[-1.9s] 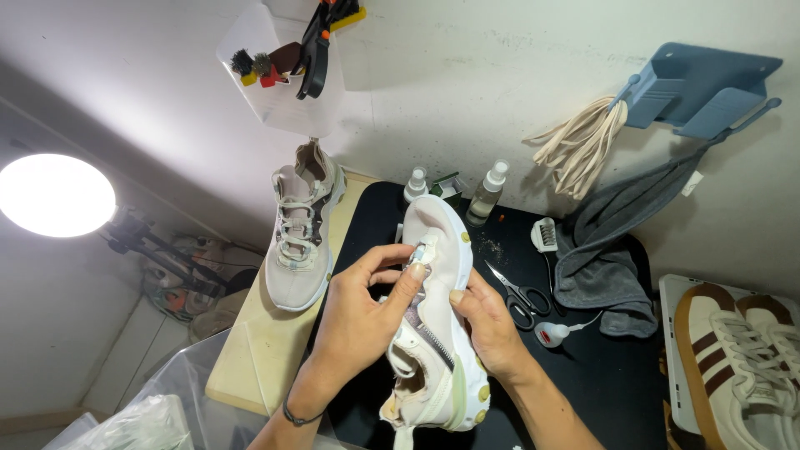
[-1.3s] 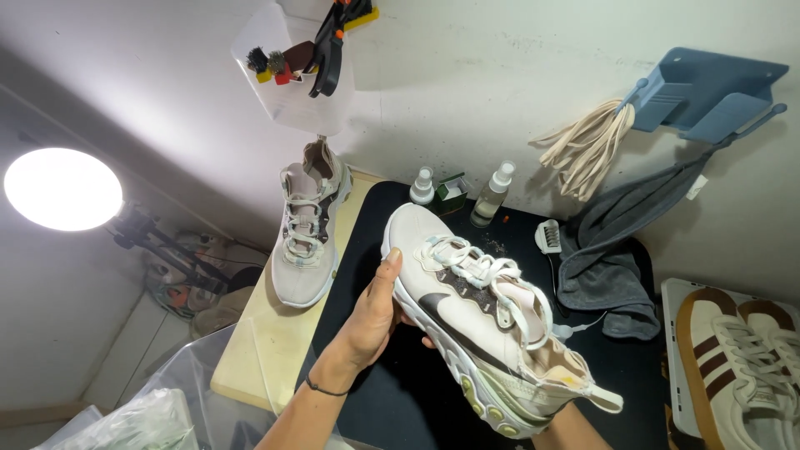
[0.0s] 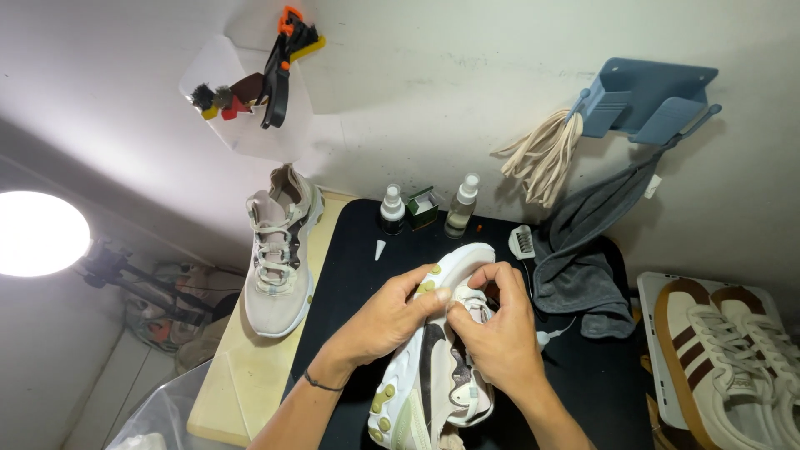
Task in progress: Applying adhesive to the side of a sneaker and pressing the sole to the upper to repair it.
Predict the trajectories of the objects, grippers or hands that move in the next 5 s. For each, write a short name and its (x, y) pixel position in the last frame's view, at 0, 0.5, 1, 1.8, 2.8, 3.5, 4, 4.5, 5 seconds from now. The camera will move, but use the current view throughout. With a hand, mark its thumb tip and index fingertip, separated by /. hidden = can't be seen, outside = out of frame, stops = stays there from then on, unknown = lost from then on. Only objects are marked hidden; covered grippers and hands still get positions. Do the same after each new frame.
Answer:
white and beige sneaker with black swoosh: (435, 356) (432, 351) (436, 364) (444, 376) (443, 378) (443, 381) (445, 377) (446, 377) (436, 356)
left hand: (450, 290)/(466, 282) (450, 290)/(468, 288) (454, 315)/(469, 291) (444, 348)/(459, 306) (436, 363)/(444, 322) (436, 366)/(442, 329) (434, 365)/(434, 331) (433, 361)/(429, 335) (409, 338)/(416, 305)
right hand: (458, 308)/(473, 290) (462, 300)/(476, 287) (456, 293)/(482, 259) (463, 299)/(499, 267) (465, 302)/(499, 268) (468, 323)/(523, 262) (480, 377)/(501, 328) (490, 384)/(502, 343) (429, 436)/(431, 445)

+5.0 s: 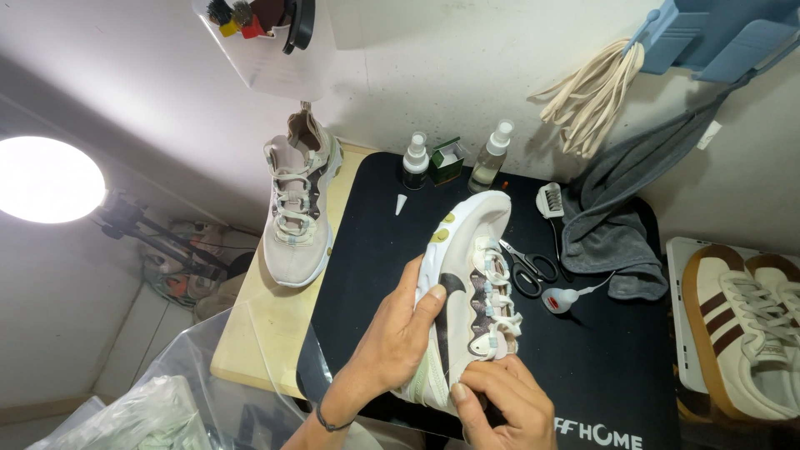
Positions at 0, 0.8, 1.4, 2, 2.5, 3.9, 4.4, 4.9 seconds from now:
white and beige sneaker with black swoosh: (465, 306) (469, 314) (433, 356) (455, 272) (416, 252) (428, 256) (444, 277) (454, 307)
left hand: (438, 286)/(443, 256) (450, 300)/(454, 283) (432, 365)/(435, 348) (422, 308)/(298, 257) (476, 319)/(458, 281) (426, 307)/(423, 264) (257, 269)/(311, 222) (430, 290)/(460, 280)
right hand: (456, 383)/(457, 392) (562, 349)/(547, 366) (462, 360)/(463, 286) (501, 292)/(491, 281) (479, 303)/(446, 283) (491, 313)/(494, 273) (515, 263)/(530, 228) (472, 248)/(496, 207)

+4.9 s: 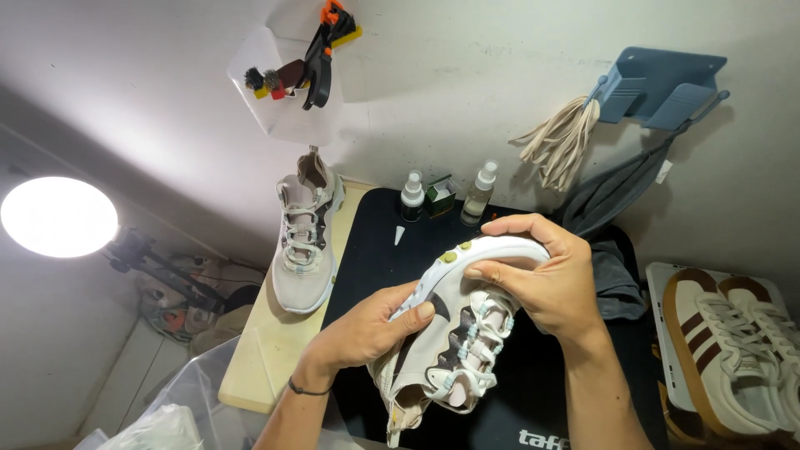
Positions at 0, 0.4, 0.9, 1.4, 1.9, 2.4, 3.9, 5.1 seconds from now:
small glue bottle with thin nozzle: (550, 317) (550, 317) (550, 317) (550, 317) (550, 317) (550, 312) (561, 259) (535, 254)
left hand: (431, 306)/(457, 299) (449, 297)/(453, 304) (450, 313)/(447, 312) (446, 315)/(450, 304) (445, 310)/(450, 312) (449, 292)/(452, 302) (446, 301)/(440, 309) (445, 327)/(454, 285)
right hand: (466, 270)/(486, 234) (466, 254)/(490, 208) (454, 284)/(455, 257) (472, 302)/(476, 278) (542, 338)/(581, 314) (540, 319)/(544, 307) (567, 264)/(568, 240) (554, 257)/(552, 239)

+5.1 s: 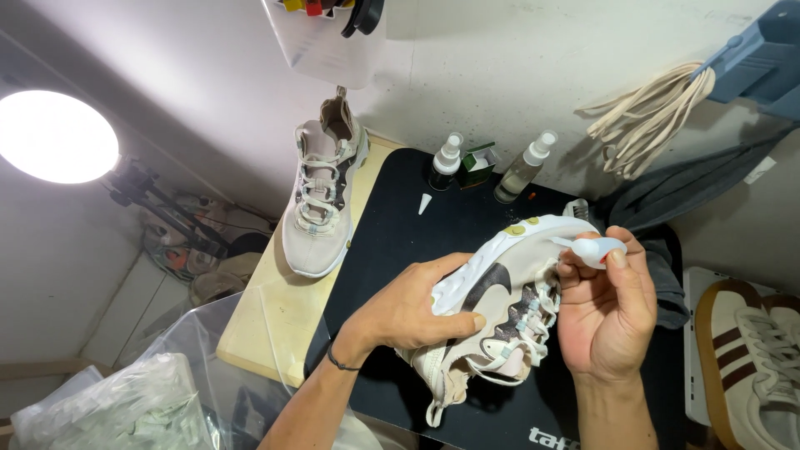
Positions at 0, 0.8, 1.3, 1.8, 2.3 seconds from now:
white and beige sneaker with black swoosh: (494, 310) (489, 313) (478, 299) (485, 312) (492, 316)
small glue bottle with thin nozzle: (595, 250) (590, 264) (574, 252) (601, 261) (640, 280)
left hand: (478, 321)/(489, 272) (464, 314)/(487, 269) (460, 299)/(482, 270) (473, 291)/(477, 280) (478, 300)/(475, 291)
right hand: (614, 256)/(613, 234) (610, 269)/(609, 249) (592, 258)/(595, 239) (614, 268)/(624, 246) (643, 282)/(663, 259)

